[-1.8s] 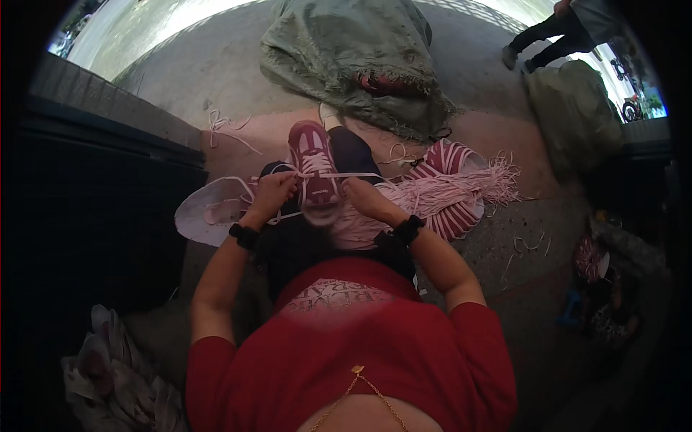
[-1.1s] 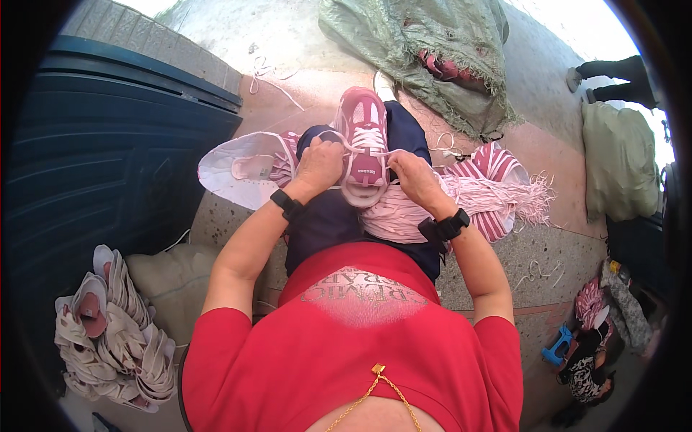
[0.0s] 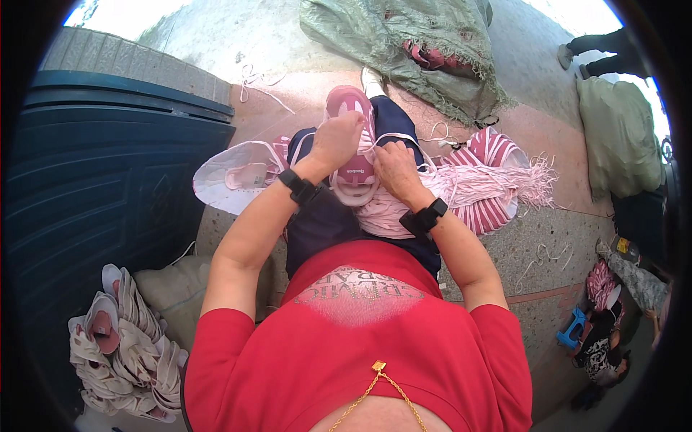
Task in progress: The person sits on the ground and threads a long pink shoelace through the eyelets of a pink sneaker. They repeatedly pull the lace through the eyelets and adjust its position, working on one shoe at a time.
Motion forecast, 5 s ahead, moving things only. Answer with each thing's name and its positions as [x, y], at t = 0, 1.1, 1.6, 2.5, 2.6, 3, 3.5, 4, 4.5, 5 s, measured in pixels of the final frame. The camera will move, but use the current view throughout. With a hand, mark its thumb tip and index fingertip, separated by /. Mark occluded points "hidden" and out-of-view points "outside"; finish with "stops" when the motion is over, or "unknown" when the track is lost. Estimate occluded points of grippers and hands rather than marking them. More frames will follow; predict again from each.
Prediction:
pink shoelace: [368, 143] [371, 148] [363, 147] [364, 146] [365, 147] [352, 146] [353, 145] stops
left hand: [360, 133]/[357, 121] [347, 137]/[351, 133] [346, 152]/[341, 146] [352, 143]/[356, 136] [360, 145]/[365, 137] [226, 78]/[233, 81] [326, 150]/[328, 158] [326, 159]/[323, 158] [334, 160]/[326, 157] [343, 156]/[338, 153]
right hand: [375, 160]/[377, 155] [584, 114]/[569, 106] [431, 113]/[429, 111] [610, 80]/[610, 117] [610, 73]/[611, 111] [583, 105]/[580, 111] [553, 126]/[547, 127] [384, 156]/[383, 157] [374, 156]/[378, 155] [381, 160]/[382, 159]

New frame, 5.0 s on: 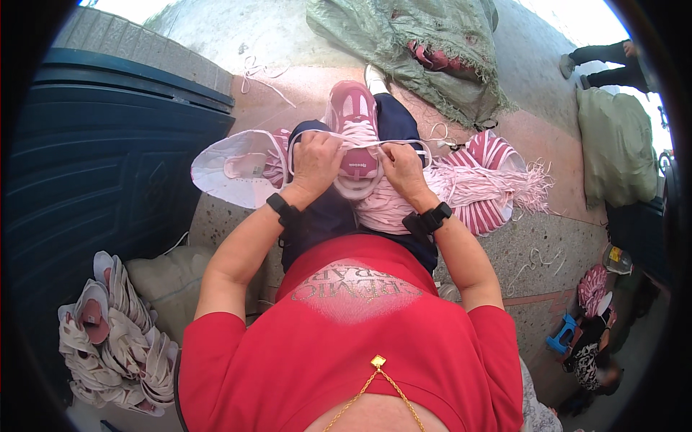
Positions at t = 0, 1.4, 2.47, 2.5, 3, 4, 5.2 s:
left hand: [345, 149]/[340, 146] [329, 138]/[333, 130] [363, 129]/[371, 131] [346, 107]/[355, 113] [312, 138]/[314, 140] [337, 157]/[332, 159] [196, 164]/[181, 160]
right hand: [383, 155]/[384, 154] [350, 169]/[352, 166] [464, 67]/[463, 83] [481, 61]/[478, 73] [388, 163]/[389, 165] [376, 162]/[384, 162] [430, 142]/[430, 132]

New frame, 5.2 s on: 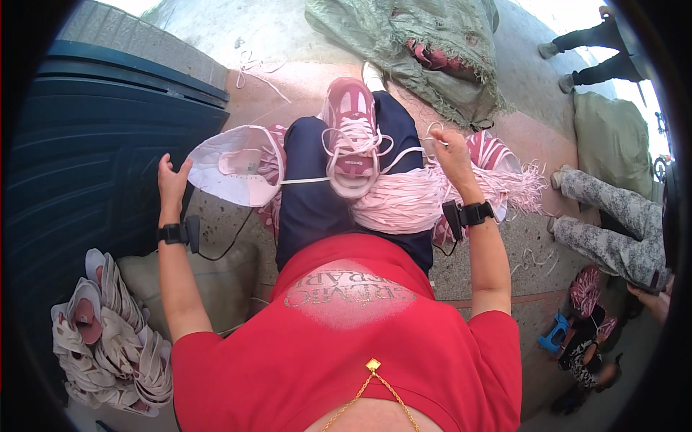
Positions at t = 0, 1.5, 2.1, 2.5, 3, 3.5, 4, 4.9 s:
pink sneaker upper with white lining: [236, 165] [293, 117] [362, 153] [339, 155] [366, 159] [357, 152] [351, 144] [357, 137]
pink shoelace: hidden hidden hidden hidden hidden hidden [420, 162] [407, 152]
left hand: [193, 155]/[178, 151] [280, 167]/[283, 164] [285, 191]/[289, 157] [315, 203]/[321, 187] [334, 209]/[343, 190] [352, 195]/[370, 178] [348, 195]/[364, 180] [349, 177]/[345, 141]
right hand: [430, 143]/[431, 133] [315, 153]/[324, 171] [384, 150]/[379, 160] [366, 158]/[354, 167] [349, 200]/[343, 184] [457, 157]/[448, 154] [396, 163]/[406, 149] [374, 156]/[382, 145]

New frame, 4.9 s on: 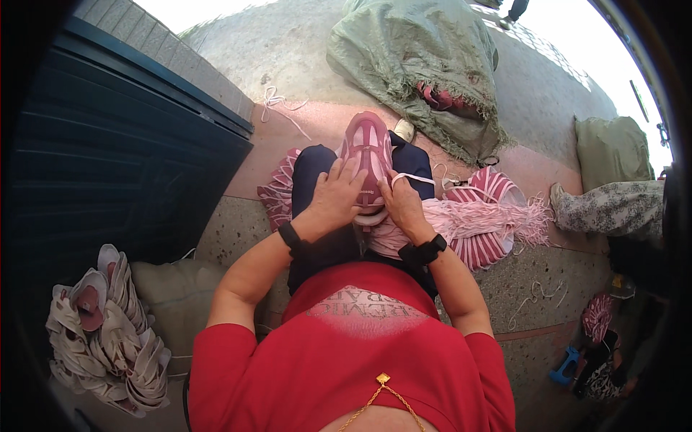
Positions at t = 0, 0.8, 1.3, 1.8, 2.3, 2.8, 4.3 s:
pink shoelace: [411, 178] [396, 175] [413, 181] [508, 154] [368, 149] [366, 149] [406, 143]
left hand: [359, 200]/[356, 168] [369, 172]/[372, 170] [373, 211]/[377, 206] [361, 168]/[363, 165] [358, 153]/[363, 143] [355, 152]/[363, 138] [44, 220]/[41, 221]
right hand: [382, 182]/[390, 173] [362, 196]/[371, 194] [464, 129]/[454, 128] [599, 129]/[596, 121] [379, 158]/[382, 161] [372, 157]/[371, 157] [652, 275]/[651, 277]

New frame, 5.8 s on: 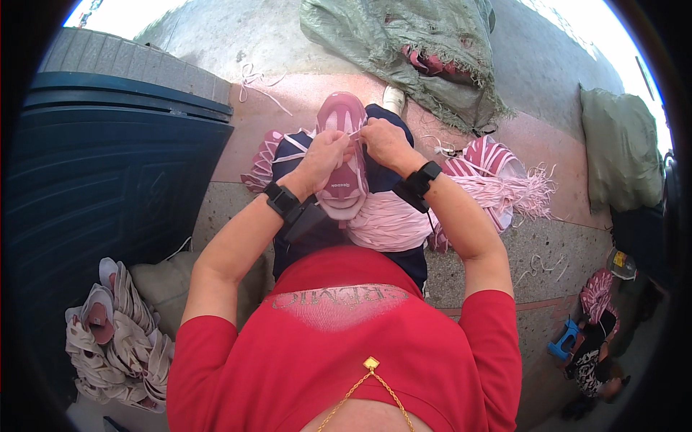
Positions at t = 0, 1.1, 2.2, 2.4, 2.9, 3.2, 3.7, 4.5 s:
pink sneaker upper with white lining: [342, 157] [342, 157] [338, 143] [338, 143] [339, 155] [340, 155] [338, 157] [336, 159]
pink shoelace: [351, 135] [347, 127] [342, 144] [338, 146] [333, 126] [337, 126] [335, 140] [345, 145]
left hand: [347, 135]/[352, 141] [341, 132]/[344, 128] [306, 146]/[308, 150] [305, 154]/[312, 151] [319, 134]/[315, 138] [321, 136]/[318, 136] [331, 150]/[326, 141] [332, 172]/[333, 164]
right hand: [368, 139]/[366, 140] [358, 136]/[356, 136] [306, 203]/[307, 198] [309, 200]/[313, 195] [340, 127]/[348, 134] [340, 127]/[348, 135] [340, 144]/[342, 155] [345, 191]/[354, 196]

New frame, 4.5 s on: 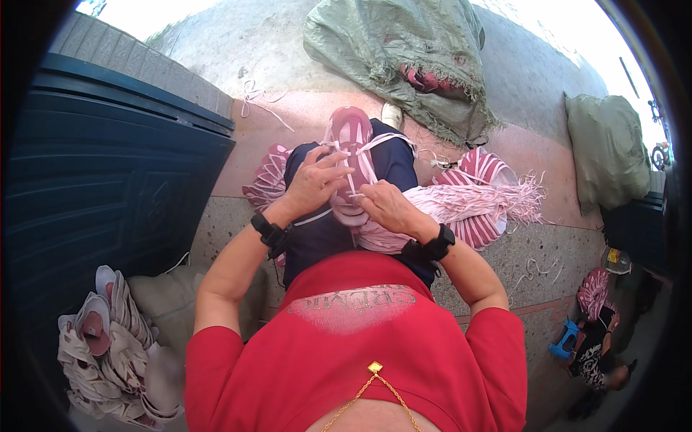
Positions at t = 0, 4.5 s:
pink shoelace: [358, 151] [393, 156]
left hand: [346, 177]/[347, 169] [356, 151]/[355, 150]
right hand: [359, 193]/[367, 199] [496, 130]/[491, 127]

